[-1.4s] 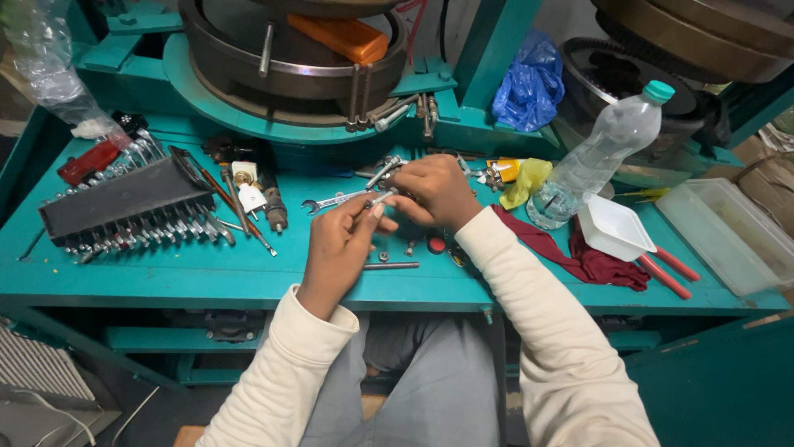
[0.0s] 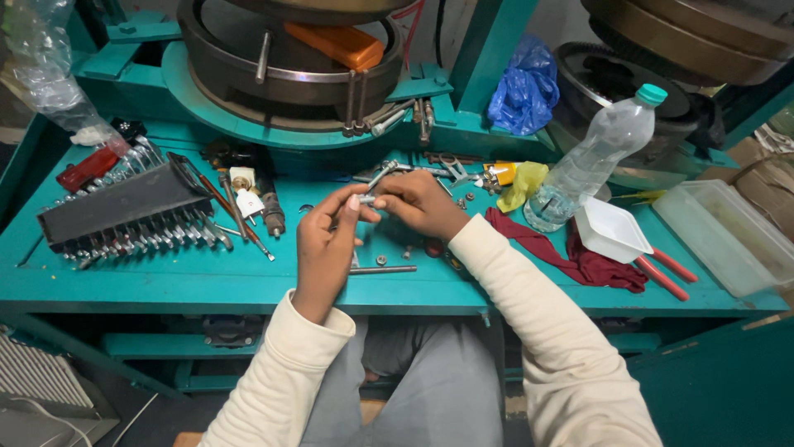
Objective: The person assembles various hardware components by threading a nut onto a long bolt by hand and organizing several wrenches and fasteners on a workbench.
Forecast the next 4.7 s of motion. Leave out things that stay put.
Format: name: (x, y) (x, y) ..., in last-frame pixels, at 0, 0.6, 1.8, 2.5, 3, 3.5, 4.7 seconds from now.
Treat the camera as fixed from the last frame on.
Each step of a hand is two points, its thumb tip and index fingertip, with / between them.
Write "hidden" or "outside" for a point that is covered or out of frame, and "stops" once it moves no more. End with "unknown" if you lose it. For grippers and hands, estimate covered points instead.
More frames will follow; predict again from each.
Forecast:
silver hex bolt with nut: (368, 199) (406, 157) (399, 173) (392, 172) (393, 168) (387, 182) (386, 179)
left hand: (357, 199)/(367, 186) (358, 357)/(368, 334) (314, 371)/(298, 333) (287, 402)/(308, 344) (371, 201)/(355, 163) (398, 188)/(401, 172) (394, 183)/(395, 176)
right hand: (378, 201)/(383, 201) (418, 163)/(420, 183) (412, 176)/(411, 182) (406, 178)/(405, 180) (408, 174)/(404, 167) (405, 176)/(404, 179) (407, 175)/(404, 175)

